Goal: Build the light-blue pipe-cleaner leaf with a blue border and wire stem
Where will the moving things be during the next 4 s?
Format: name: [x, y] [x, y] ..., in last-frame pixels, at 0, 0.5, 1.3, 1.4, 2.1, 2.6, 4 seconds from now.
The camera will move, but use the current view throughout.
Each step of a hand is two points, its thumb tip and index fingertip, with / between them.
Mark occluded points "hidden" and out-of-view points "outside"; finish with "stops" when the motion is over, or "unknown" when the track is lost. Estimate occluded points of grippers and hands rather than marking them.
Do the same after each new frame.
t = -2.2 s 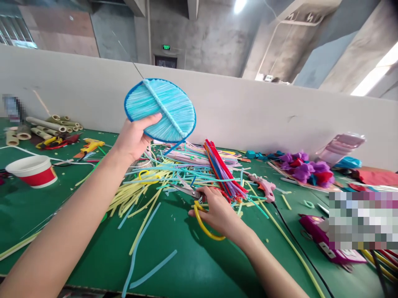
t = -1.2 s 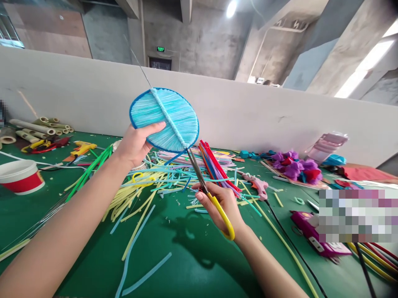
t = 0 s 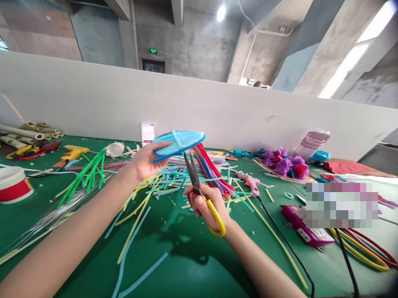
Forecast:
light-blue pipe-cleaner leaf with blue border and wire stem: [178, 143] [180, 148] [183, 151] [182, 151] [151, 132] [161, 157] [174, 161]
scissors with yellow and red handles: [201, 197] [201, 194] [206, 192] [205, 193] [189, 194] [193, 197] [193, 197]
short dark-blue pipe-cleaner piece: hidden hidden hidden hidden [176, 166] [177, 184] [168, 237]
left hand: [170, 144]/[173, 139] [171, 150]/[176, 145] [173, 151]/[179, 147] [173, 151]/[179, 147] [159, 141]/[149, 129] [162, 159]/[155, 148] [178, 177]/[186, 173]
right hand: [194, 197]/[185, 197] [194, 187]/[189, 194] [198, 184]/[199, 201] [198, 183]/[200, 201] [189, 182]/[190, 181] [183, 187]/[188, 197] [205, 164]/[205, 166]

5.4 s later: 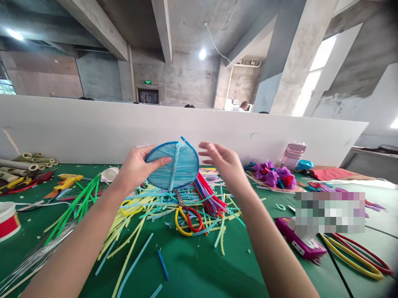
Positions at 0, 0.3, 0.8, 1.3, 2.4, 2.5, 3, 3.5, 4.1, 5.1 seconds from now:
light-blue pipe-cleaner leaf with blue border and wire stem: [173, 165] [170, 165] [167, 165] [128, 143] [159, 159] [159, 159] stops
pink hot glue gun: [241, 198] [241, 198] [239, 195] [250, 167] [213, 136] stops
left hand: [173, 157]/[170, 153] [171, 157]/[167, 156] [169, 156]/[166, 154] [123, 134]/[122, 134] [161, 152]/[157, 155] [161, 152]/[156, 155] [160, 151]/[154, 155] [161, 152]/[155, 153] [160, 151]/[156, 151] [158, 150]/[155, 148]
right hand: [212, 144]/[204, 148] [242, 189]/[254, 200] [238, 196]/[241, 200] [246, 171]/[252, 174] [209, 148]/[213, 147] [210, 148]/[214, 146] [209, 148]/[212, 149] [209, 148]/[212, 149] [209, 148]/[212, 148] [210, 148]/[217, 134]

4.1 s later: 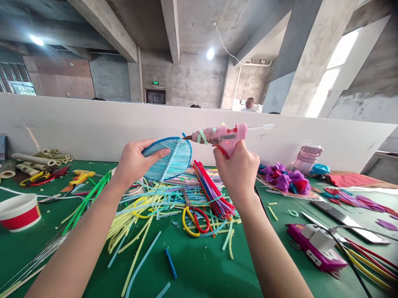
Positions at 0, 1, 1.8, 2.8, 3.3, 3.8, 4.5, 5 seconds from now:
light-blue pipe-cleaner leaf with blue border and wire stem: [168, 158] [166, 157] [170, 160] [169, 160] [167, 159] [167, 158] [175, 165] [175, 167]
pink hot glue gun: [223, 136] [222, 136] [221, 135] [221, 136] [225, 137] hidden hidden [258, 204]
left hand: [171, 151]/[166, 150] [169, 149]/[165, 148] [174, 153]/[167, 157] [172, 152]/[167, 153] [170, 150]/[166, 148] [168, 150]/[165, 149] [178, 158]/[174, 153] [177, 158]/[175, 151]
right hand: [220, 149]/[223, 149] [220, 149]/[228, 135] [220, 148]/[223, 142] [220, 149]/[224, 140] [222, 147]/[227, 143] unknown

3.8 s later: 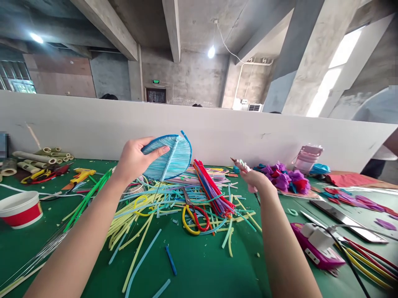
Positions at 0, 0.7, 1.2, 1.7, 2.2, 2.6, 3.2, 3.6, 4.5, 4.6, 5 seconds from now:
light-blue pipe-cleaner leaf with blue border and wire stem: [167, 156] [176, 164] [176, 165] [176, 166] stops
left hand: [169, 148]/[166, 147] [179, 156]/[175, 151] [178, 156]/[176, 150] [177, 157]/[176, 150] [180, 160]/[179, 153] stops

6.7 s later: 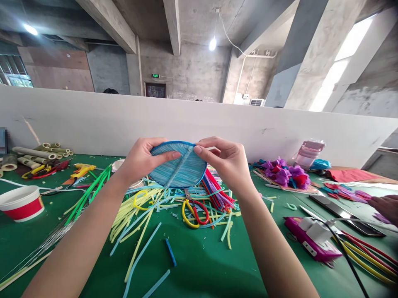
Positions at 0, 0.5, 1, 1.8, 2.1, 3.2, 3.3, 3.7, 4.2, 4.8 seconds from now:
right hand: [195, 149]/[194, 149] [221, 130]/[219, 138] [212, 136]/[207, 137] [204, 152]/[196, 134] [205, 155]/[195, 136] [196, 144]/[194, 143] [195, 147]/[194, 147] [192, 149]/[193, 150] [196, 142]/[193, 142] [194, 144]/[193, 144]

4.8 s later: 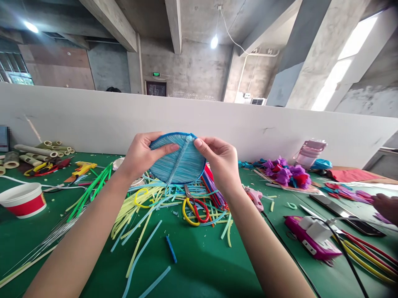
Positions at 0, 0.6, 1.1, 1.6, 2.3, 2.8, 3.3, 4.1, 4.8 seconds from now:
light-blue pipe-cleaner leaf with blue border and wire stem: [177, 157] [176, 155] [180, 160] [178, 158] [175, 162] [174, 159] [173, 160] [195, 149] [189, 136]
left hand: [179, 148]/[174, 144] [177, 146]/[173, 143] [184, 151]/[180, 147] [182, 149]/[177, 147] [182, 152]/[178, 148] [181, 148]/[177, 144] [180, 149]/[177, 145] [178, 159]/[179, 162] [178, 151]/[176, 154]
right hand: [195, 142]/[194, 142] [196, 141]/[195, 144] [196, 140]/[195, 144] [188, 149]/[189, 133] [194, 150]/[189, 150] [203, 146]/[190, 138] [198, 152]/[186, 144] [221, 134]/[214, 145] [215, 137]/[208, 144]

